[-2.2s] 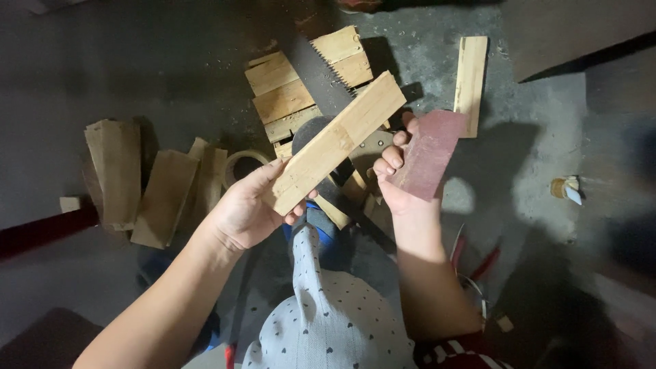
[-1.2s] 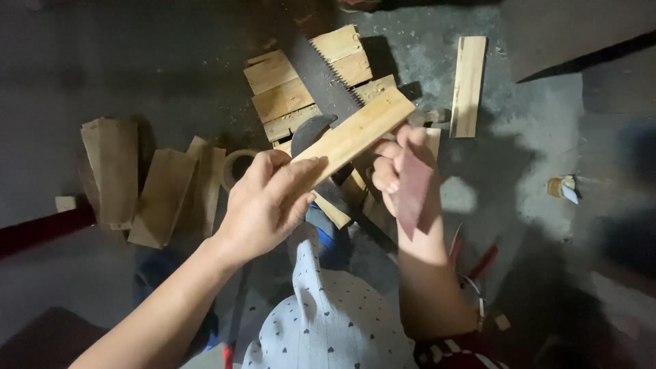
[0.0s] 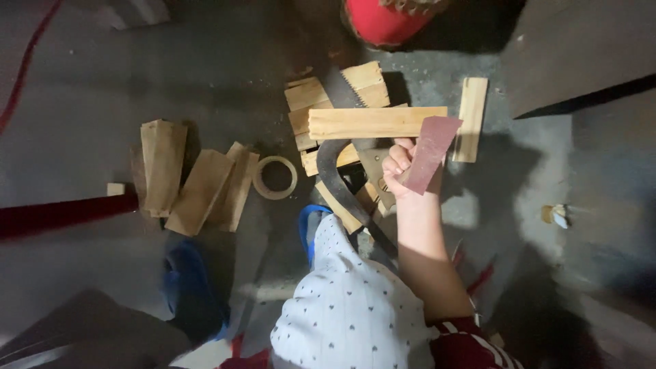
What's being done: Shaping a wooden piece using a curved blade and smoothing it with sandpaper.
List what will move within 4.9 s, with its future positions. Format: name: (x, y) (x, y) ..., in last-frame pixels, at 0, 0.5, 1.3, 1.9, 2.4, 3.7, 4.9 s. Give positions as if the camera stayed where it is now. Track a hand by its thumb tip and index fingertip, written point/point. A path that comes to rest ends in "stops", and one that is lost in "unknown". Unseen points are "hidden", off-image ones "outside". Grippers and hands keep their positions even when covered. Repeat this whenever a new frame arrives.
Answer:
smooth light wooden slat: (377, 123) (389, 76) (379, 131) (386, 151) (338, 152) (429, 110) (429, 110)
red sandpaper with white printed back: (430, 154) (444, 103) (445, 204) (419, 236) (350, 226) (353, 175) (388, 147)
right hand: (423, 142)/(421, 151) (434, 88)/(424, 107) (481, 176)/(422, 150) (426, 159)/(401, 166) (373, 161)/(361, 165) (372, 147)/(368, 142) (414, 137)/(414, 131)

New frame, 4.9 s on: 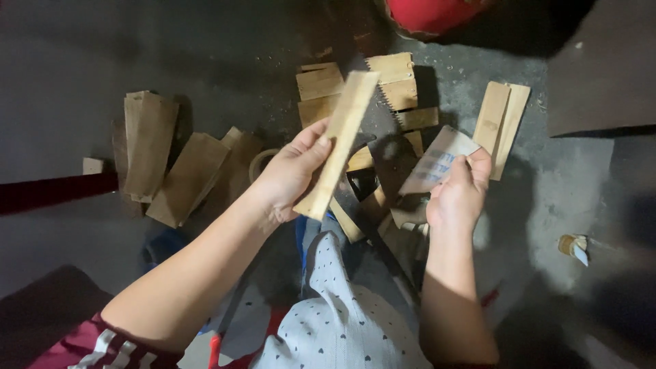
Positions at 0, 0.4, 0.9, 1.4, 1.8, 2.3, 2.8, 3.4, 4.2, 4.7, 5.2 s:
red sandpaper with white printed back: (439, 162) (356, 176) (366, 166) (336, 234) stops
rough-edged wooden slat: (336, 145) (361, 129) (347, 161) (298, 76) (319, 90) (372, 112) (341, 142) (356, 134) (348, 140) (356, 137) (342, 151)
dark curved sickle blade: (345, 197) (345, 197) (345, 197) (345, 197) (343, 178) (334, 125) (408, 72) (350, 85) (372, 54) (368, 60) (480, 36)
left hand: (332, 142)/(342, 122) (354, 132)/(353, 117) (329, 155)/(333, 134) (282, 82)/(296, 78) (301, 93)/(318, 87) (352, 119)/(361, 116) (329, 131)/(339, 133) (333, 129)/(343, 132) (327, 134)/(339, 136) (342, 134)/(353, 136) (319, 145)/(334, 152)
right hand: (463, 157)/(465, 150) (348, 158)/(382, 145) (366, 147)/(394, 142) (352, 217)/(353, 208) (356, 223)/(362, 226) (336, 215)/(346, 224) (379, 172)/(389, 190) (362, 182)/(383, 196) (367, 170)/(383, 186) (359, 184)/(380, 198) (438, 139)/(435, 155)

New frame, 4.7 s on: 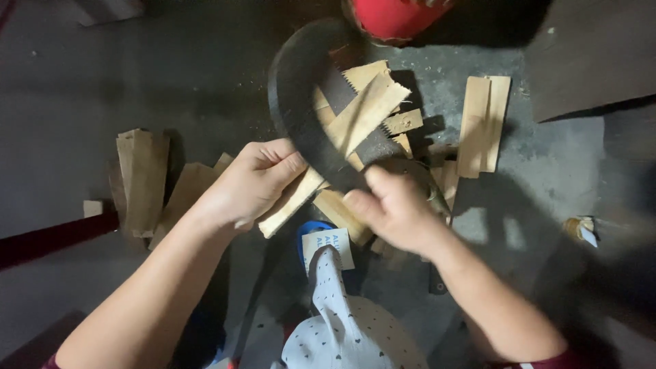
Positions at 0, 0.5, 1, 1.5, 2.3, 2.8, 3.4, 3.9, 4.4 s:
rough-edged wooden slat: (334, 151) (321, 166) (323, 169) (336, 176) (321, 193) (317, 191) (346, 155) (317, 182) (340, 161)
dark curved sickle blade: (293, 97) (412, 52) (323, 94) (284, 114) (338, 117) (429, 85) (244, 188) (372, 96) (243, 188)
left hand: (320, 149)/(332, 150) (298, 164)/(315, 168) (305, 161)/(322, 165) (313, 181)/(318, 197) (301, 183)/(312, 198) (297, 174)/(310, 189) (342, 172)/(366, 167) (316, 191)/(301, 213) (333, 170)/(318, 195)
right hand: (346, 194)/(370, 206) (418, 141)/(418, 157) (364, 192)/(389, 202) (349, 213)/(373, 223) (374, 214)/(397, 223) (428, 181)/(426, 217) (319, 266)/(344, 260) (382, 194)/(394, 216) (314, 261)/(338, 256)

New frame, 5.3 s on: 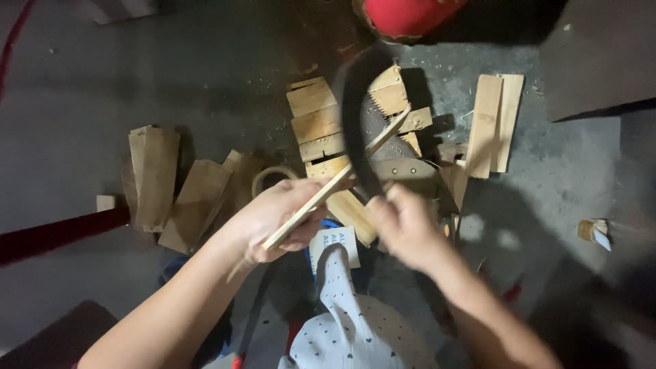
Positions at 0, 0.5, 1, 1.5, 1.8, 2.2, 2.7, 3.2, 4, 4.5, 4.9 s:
rough-edged wooden slat: (336, 179) (355, 162) (327, 172) (326, 181) (335, 173) (332, 189) (343, 175) (313, 148) (337, 157) (339, 147) (354, 142)
dark curved sickle blade: (353, 113) (252, 203) (362, 116) (344, 114) (296, 147) (305, 140) (302, 148) (441, 100) (478, 88) (418, 145) (282, 179)
left hand: (331, 189)/(316, 211) (352, 172)/(338, 193) (326, 180)/(315, 197) (330, 180)/(320, 203) (324, 184)/(329, 205) (322, 195)/(314, 214) (330, 179)/(333, 191) (298, 152)/(308, 160) (261, 148)/(194, 110) (306, 160)/(311, 187) (314, 170)/(320, 188)
right hand: (370, 202)/(384, 220) (321, 259)/(346, 261) (380, 213)/(393, 231) (372, 194)/(394, 209) (347, 227)/(371, 241) (357, 218)/(379, 229) (348, 230)/(371, 242) (436, 163)/(417, 217) (401, 194)/(404, 183) (412, 199)/(420, 184) (333, 253)/(351, 247)

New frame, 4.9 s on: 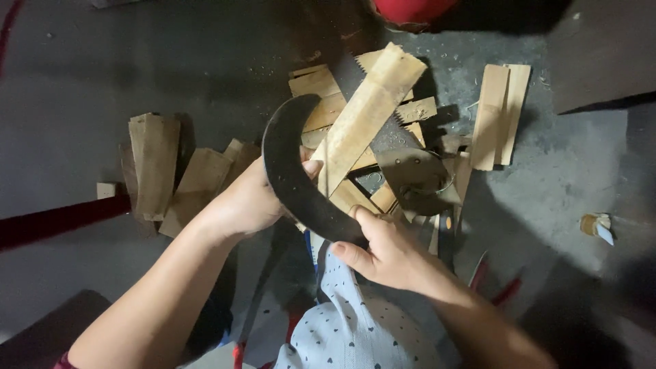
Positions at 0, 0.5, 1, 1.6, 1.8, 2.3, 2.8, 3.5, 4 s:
rough-edged wooden slat: (357, 131) (346, 168) (342, 171) (345, 181) (362, 140) (331, 173) (341, 150) (350, 158) (340, 182)
dark curved sickle blade: (284, 169) (389, 103) (436, 75) (427, 88) (291, 166) (351, 130) (279, 183) (263, 187) (335, 137)
left hand: (316, 160)/(322, 179) (304, 182)/(315, 196) (297, 187)/(309, 198) (311, 185)/(321, 193) (319, 181)/(320, 198) (298, 188)/(310, 192) (304, 159)/(319, 153) (313, 173)/(324, 167) (297, 200)/(310, 181)
right hand: (335, 243)/(352, 238) (385, 196)/(399, 196) (414, 172)/(422, 186) (411, 180)/(422, 194) (338, 253)/(359, 238) (376, 215)/(390, 201) (329, 258)/(345, 235) (332, 256)/(352, 238) (360, 225)/(387, 227)

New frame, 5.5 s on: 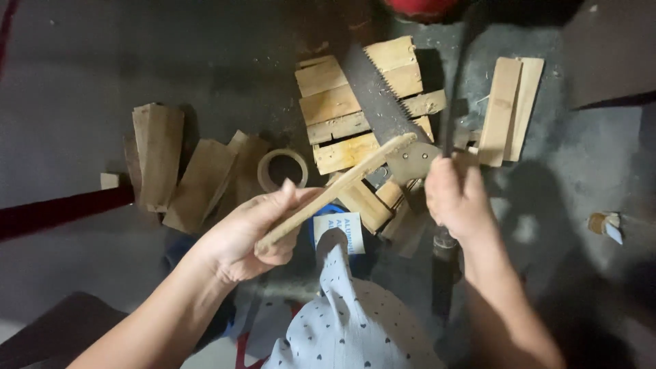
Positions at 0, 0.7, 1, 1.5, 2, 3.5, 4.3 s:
rough-edged wooden slat: (336, 191) (363, 182) (354, 175) (355, 167) (358, 179) (355, 170) (325, 199)
dark curved sickle blade: (452, 82) (325, 150) (290, 160) (294, 164) (274, 178) (266, 178) (405, 107)
left hand: (295, 187)/(324, 196) (319, 211)/(346, 203) (318, 198)/(316, 226) (286, 177)/(331, 193) (301, 202)/(335, 196) (311, 191)/(332, 194) (295, 213)/(318, 205)
right hand: (424, 176)/(425, 197) (355, 237)/(373, 237) (337, 245)/(360, 242) (334, 247)/(354, 244) (326, 251)/(349, 238) (322, 252)/(340, 231) (378, 194)/(396, 206)

